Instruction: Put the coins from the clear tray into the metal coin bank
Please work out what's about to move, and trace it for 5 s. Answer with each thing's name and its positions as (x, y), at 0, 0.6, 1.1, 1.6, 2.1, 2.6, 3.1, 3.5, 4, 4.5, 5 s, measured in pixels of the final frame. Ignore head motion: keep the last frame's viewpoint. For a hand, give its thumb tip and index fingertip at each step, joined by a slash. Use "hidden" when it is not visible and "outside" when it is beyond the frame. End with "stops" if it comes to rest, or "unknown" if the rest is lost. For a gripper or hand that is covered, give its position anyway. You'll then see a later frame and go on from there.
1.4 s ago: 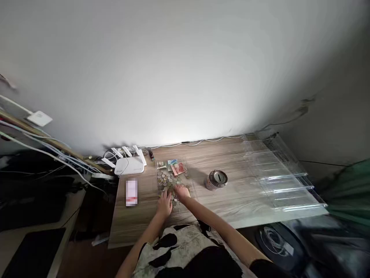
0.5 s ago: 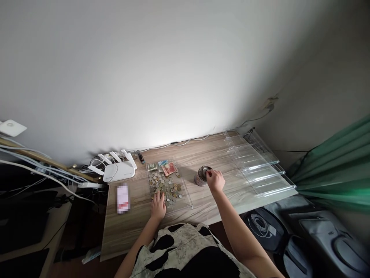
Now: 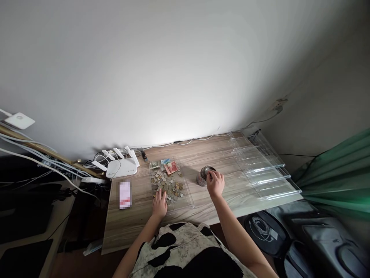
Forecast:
brass coin: (181, 187) (179, 187) (177, 187) (206, 174) (210, 171) hidden hidden hidden hidden hidden hidden
silver coin: hidden hidden hidden hidden hidden hidden hidden (175, 187) (191, 182) (211, 171) (210, 172)
right hand: (210, 174)/(208, 172) (179, 192)/(176, 187) (178, 189)/(176, 190) (204, 174)/(203, 173) (212, 174)/(209, 174) (188, 183)/(185, 182) (176, 193)/(175, 191) (177, 190)/(175, 190) (193, 184)/(190, 185) (213, 175)/(210, 173) (211, 174)/(208, 174)

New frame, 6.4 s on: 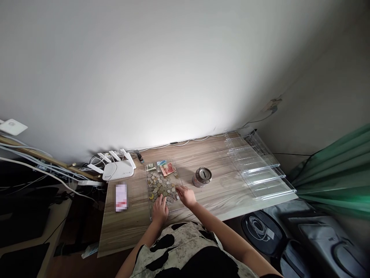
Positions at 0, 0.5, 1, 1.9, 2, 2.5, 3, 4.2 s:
silver coin: (176, 188) (204, 172) (203, 171) hidden hidden hidden hidden hidden
silver coin: hidden hidden hidden (176, 195) (176, 195) (204, 172) (205, 171) hidden
right hand: (178, 190)/(175, 189) (206, 174)/(204, 173) (202, 174)/(200, 170) (178, 200)/(176, 198) (178, 200)/(176, 200) (206, 172)/(205, 174) (205, 173)/(205, 174) (180, 194)/(175, 190)

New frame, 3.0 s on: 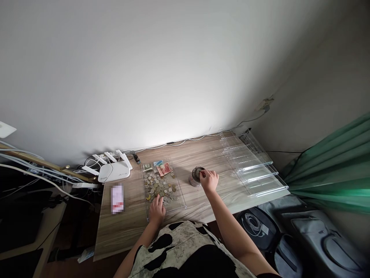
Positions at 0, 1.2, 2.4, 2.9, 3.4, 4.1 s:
silver coin: hidden (173, 187) (201, 171) (200, 172) hidden hidden
right hand: (201, 172)/(201, 173) (177, 194)/(172, 190) (202, 173)/(200, 173) (202, 173)/(200, 173) (177, 196)/(176, 197) (176, 199)/(175, 199)

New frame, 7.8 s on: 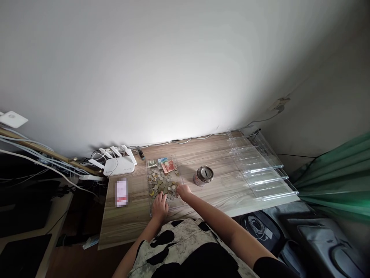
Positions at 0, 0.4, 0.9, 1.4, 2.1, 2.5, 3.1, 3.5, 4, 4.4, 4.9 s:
silver coin: (177, 188) (190, 176) (207, 170) (206, 170) hidden hidden hidden hidden hidden hidden hidden
silver coin: hidden hidden hidden hidden hidden (175, 192) (206, 171) (206, 172) hidden hidden hidden
right hand: (177, 191)/(176, 193) (191, 175)/(189, 176) (208, 172)/(207, 173) (207, 172)/(206, 171) (177, 193)/(174, 192) (176, 193)/(175, 194) (208, 172)/(205, 171) (207, 173)/(206, 172) (199, 172)/(206, 163) (197, 174)/(205, 165) (169, 193)/(168, 190)

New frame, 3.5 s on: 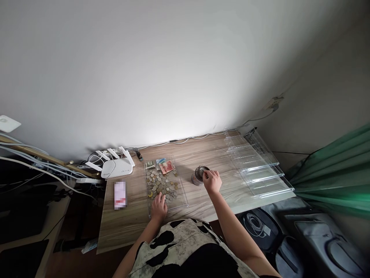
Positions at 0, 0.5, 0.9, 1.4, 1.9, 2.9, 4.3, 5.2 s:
silver coin: hidden hidden hidden (166, 188) (175, 183) (201, 172) hidden hidden
silver coin: hidden hidden hidden hidden hidden hidden (170, 197) (199, 172)
left hand: (163, 205)/(164, 195) (163, 204)/(165, 195) (163, 205)/(164, 195) (163, 205)/(164, 195) (163, 205)/(164, 195) (163, 205)/(164, 196) (169, 197)/(171, 198) (168, 195)/(166, 199)
right hand: (205, 172)/(203, 171) (196, 172)/(204, 163) (195, 173)/(202, 164) (168, 193)/(166, 190) (176, 185)/(174, 183) (203, 172)/(203, 174) (168, 198)/(170, 201) (199, 174)/(197, 171)

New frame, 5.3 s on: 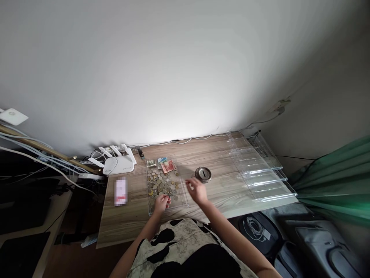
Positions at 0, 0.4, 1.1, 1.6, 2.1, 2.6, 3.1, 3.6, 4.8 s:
silver coin: (168, 196) (181, 191) hidden hidden hidden hidden hidden hidden hidden
silver coin: hidden hidden hidden (171, 191) (174, 197) (204, 172) hidden hidden hidden
silver coin: hidden hidden hidden hidden hidden hidden hidden (175, 197) (206, 173)
left hand: (170, 195)/(168, 198) (173, 199)/(174, 201) (162, 202)/(164, 201) (162, 201)/(164, 198) (162, 201)/(164, 198) (162, 202)/(164, 199) (162, 202)/(164, 199) (165, 199)/(164, 196) (169, 195)/(168, 195)
right hand: (187, 183)/(184, 181) (183, 190)/(182, 193) (197, 177)/(194, 176) (172, 198)/(171, 195) (175, 200)/(173, 200) (207, 175)/(205, 172) (199, 180)/(196, 178) (178, 201)/(176, 198) (207, 176)/(205, 175)

